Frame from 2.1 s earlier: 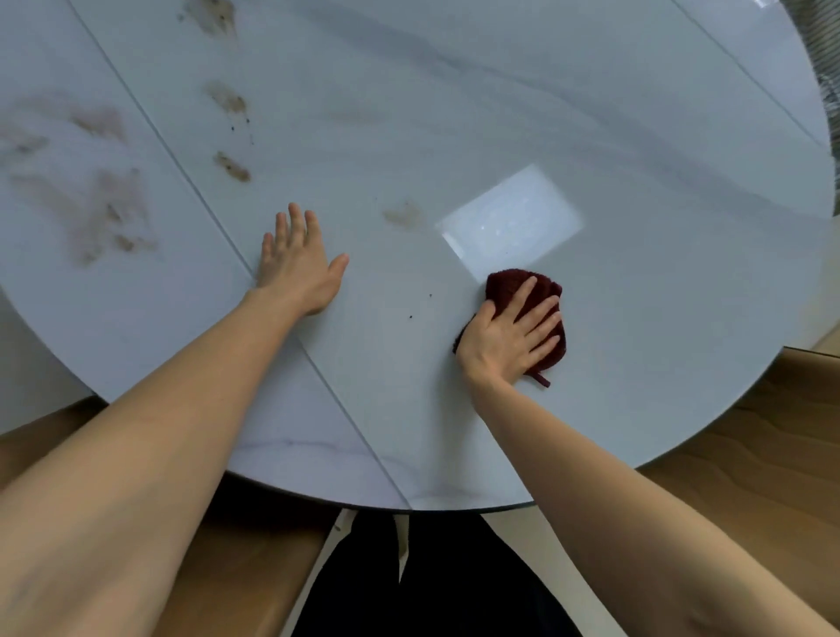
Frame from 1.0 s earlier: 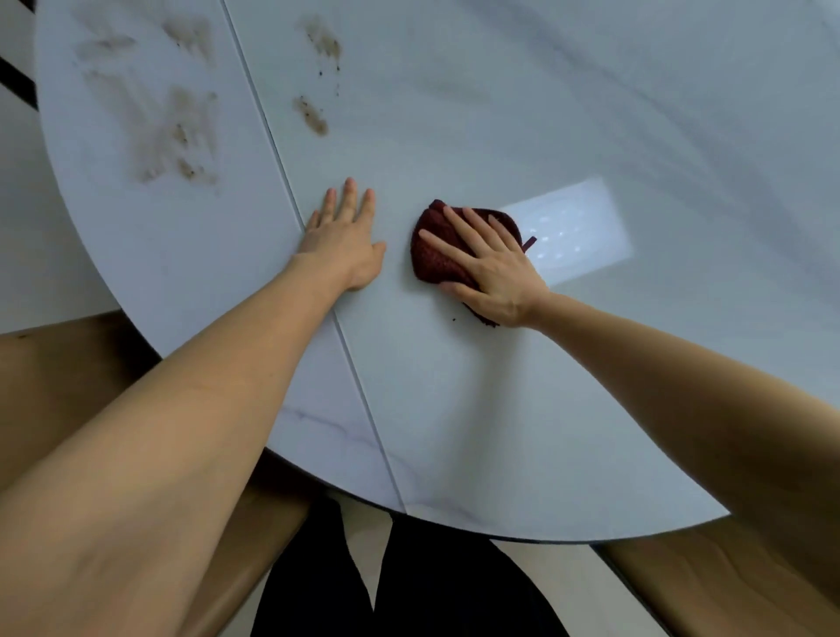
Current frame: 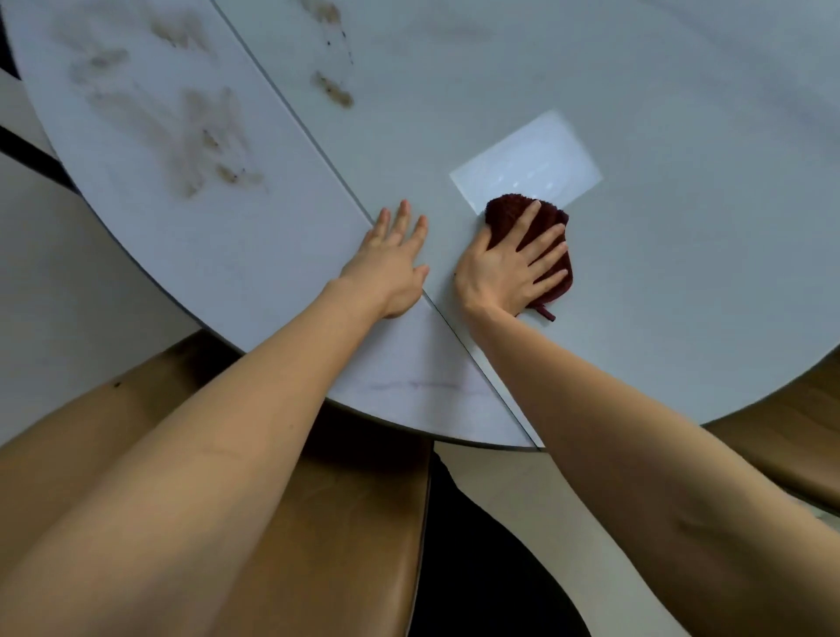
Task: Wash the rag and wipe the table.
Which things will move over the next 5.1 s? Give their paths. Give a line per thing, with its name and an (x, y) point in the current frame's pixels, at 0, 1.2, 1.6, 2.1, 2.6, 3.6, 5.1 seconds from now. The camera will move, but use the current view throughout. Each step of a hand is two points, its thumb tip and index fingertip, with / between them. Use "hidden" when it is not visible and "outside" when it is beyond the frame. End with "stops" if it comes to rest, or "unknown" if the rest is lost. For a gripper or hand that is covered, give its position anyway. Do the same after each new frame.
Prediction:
dark red rag: (528, 247) (503, 394) (524, 514) (538, 522) (524, 391) (466, 355) (478, 426)
left hand: (424, 260)/(419, 209) (419, 325)/(394, 286) (488, 443)/(493, 422) (548, 608)/(534, 472) (502, 401)/(516, 367) (394, 396)/(430, 351) (416, 407)/(427, 347)
right hand: (489, 228)/(540, 208) (513, 381)/(491, 389) (560, 476)/(538, 513) (537, 465)/(496, 485) (483, 370)/(479, 353) (491, 396)/(485, 344) (494, 463)/(491, 430)

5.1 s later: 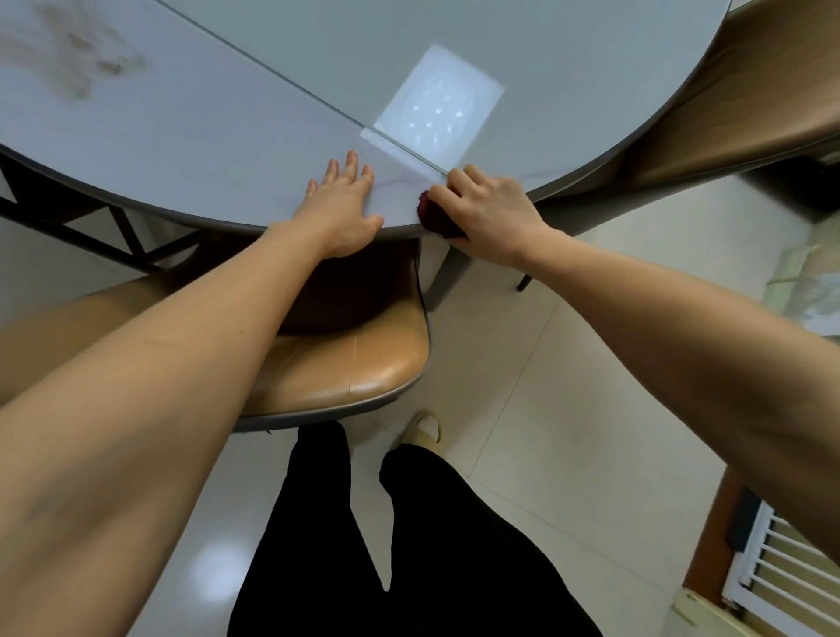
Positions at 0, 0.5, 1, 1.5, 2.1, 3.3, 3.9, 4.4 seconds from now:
dark red rag: (440, 215) (464, 206) (440, 221) (650, 237) outside outside outside outside
left hand: (376, 213)/(365, 159) (385, 213)/(369, 158) (363, 222)/(368, 164) (574, 188)/(562, 174) outside outside outside outside
right hand: (468, 244)/(452, 212) (476, 222)/(465, 187) (451, 239)/(424, 222) (629, 238)/(639, 199) outside outside outside outside

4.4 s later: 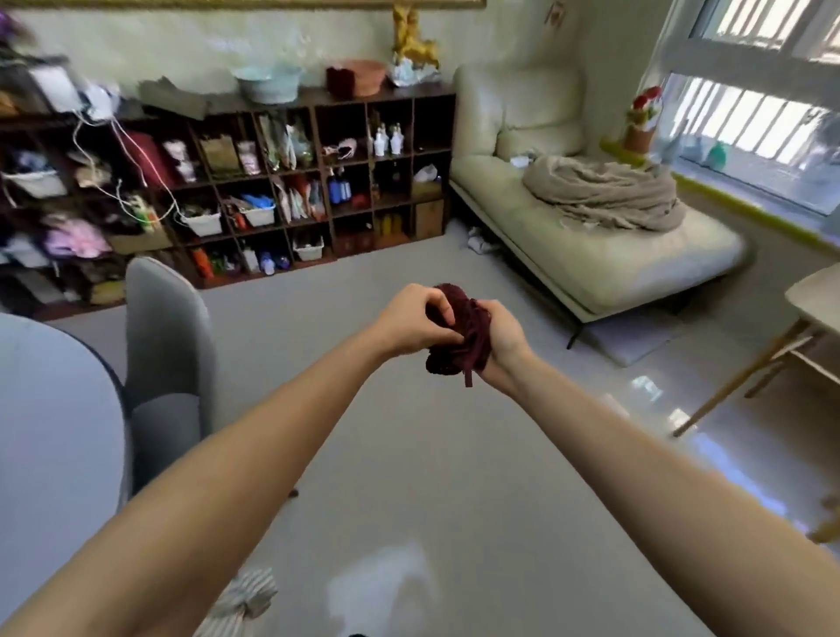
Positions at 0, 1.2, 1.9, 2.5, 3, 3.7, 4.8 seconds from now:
dark red rag: (459, 332) (312, 80) (258, 52) (248, 61) (245, 58) (250, 38) (256, 77)
left hand: (463, 338)/(451, 327) (297, 63)/(299, 67) (240, 39)/(240, 43) (236, 49)/(235, 46) (237, 52)/(238, 52) (239, 41)/(241, 40) (245, 70)/(250, 74)
right hand: (475, 309)/(446, 313) (315, 67)/(304, 75) (260, 48)/(259, 51) (243, 44)/(248, 45) (246, 43)/(244, 42) (252, 6)/(248, 8) (263, 63)/(261, 66)

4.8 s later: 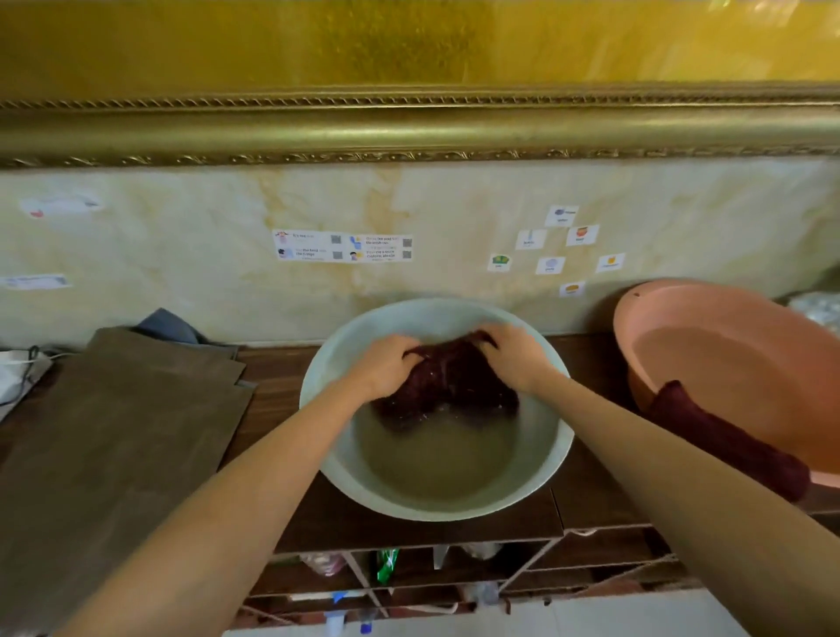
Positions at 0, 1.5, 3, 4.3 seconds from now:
dark red rag: (444, 381) (429, 391) (417, 397) (428, 409)
left hand: (416, 355)/(427, 357) (395, 394)/(408, 358) (401, 415)/(390, 362) (415, 421)/(417, 369)
right hand: (479, 339)/(468, 334) (456, 406)/(438, 372) (437, 393)/(430, 359) (461, 400)/(442, 371)

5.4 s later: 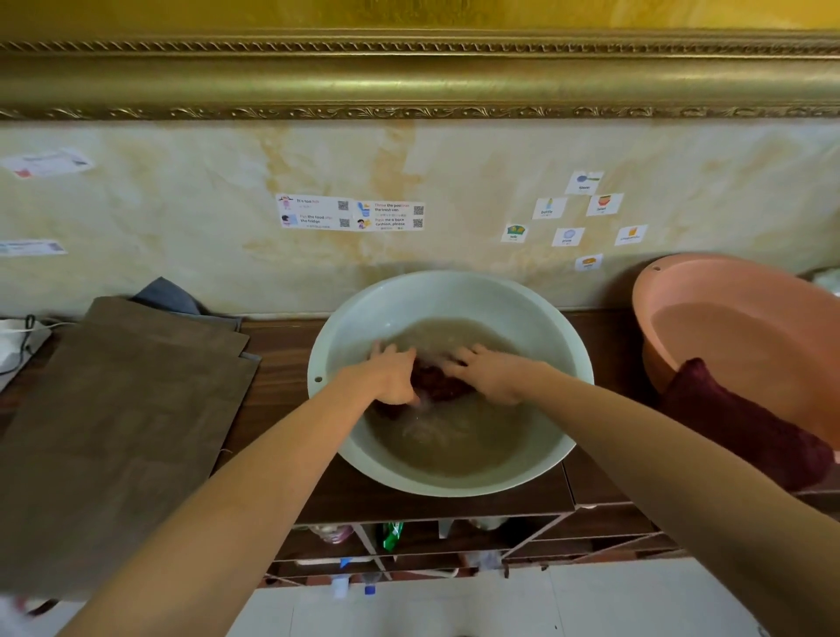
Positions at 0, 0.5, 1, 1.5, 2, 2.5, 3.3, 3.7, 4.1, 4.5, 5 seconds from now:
dark red rag: (430, 382) (438, 311) (425, 319) (441, 348) (455, 348) (433, 343) (462, 320) (467, 327) (464, 311) (442, 337) (373, 379)
left hand: (424, 400)/(413, 342) (454, 331)/(453, 329) (405, 267)/(446, 297) (471, 370)/(472, 357) (436, 361)/(437, 344) (452, 363)/(451, 363) (448, 341)/(447, 336) (447, 331)/(453, 318) (442, 306)/(455, 287) (441, 378)/(436, 343) (338, 361)/(344, 367)
right hand: (480, 383)/(436, 360) (457, 266)/(445, 253) (441, 317)/(428, 287) (456, 363)/(417, 281) (460, 383)/(461, 363) (471, 357)/(432, 292) (470, 332)/(469, 329) (473, 358)/(472, 358) (472, 343)/(465, 342) (451, 364)/(451, 343) (374, 386)/(370, 362)

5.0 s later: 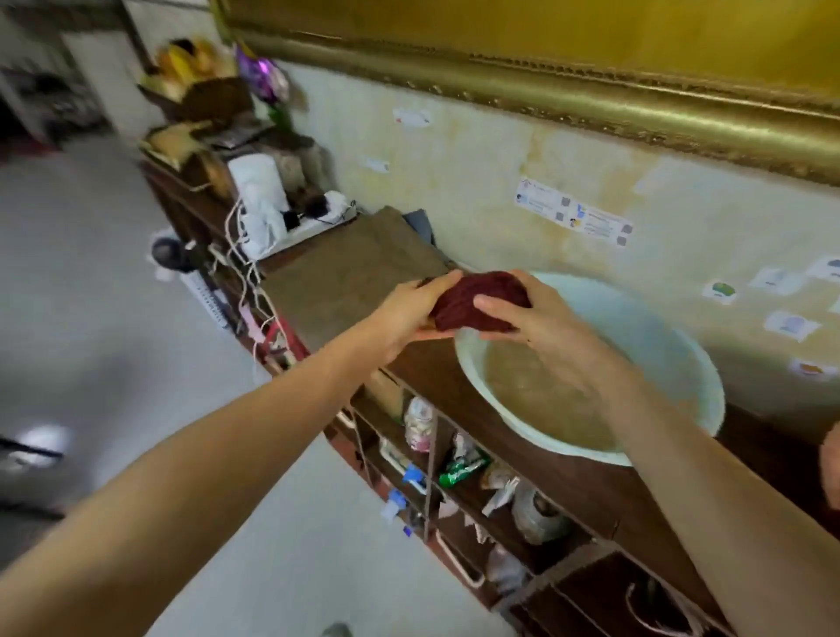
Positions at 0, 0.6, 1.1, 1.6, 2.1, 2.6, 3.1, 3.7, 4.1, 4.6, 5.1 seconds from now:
dark red rag: (478, 301) outside hidden hidden outside outside outside outside outside outside outside
left hand: (463, 274)/(466, 290) outside unknown
right hand: (475, 301)/(482, 287) outside unknown

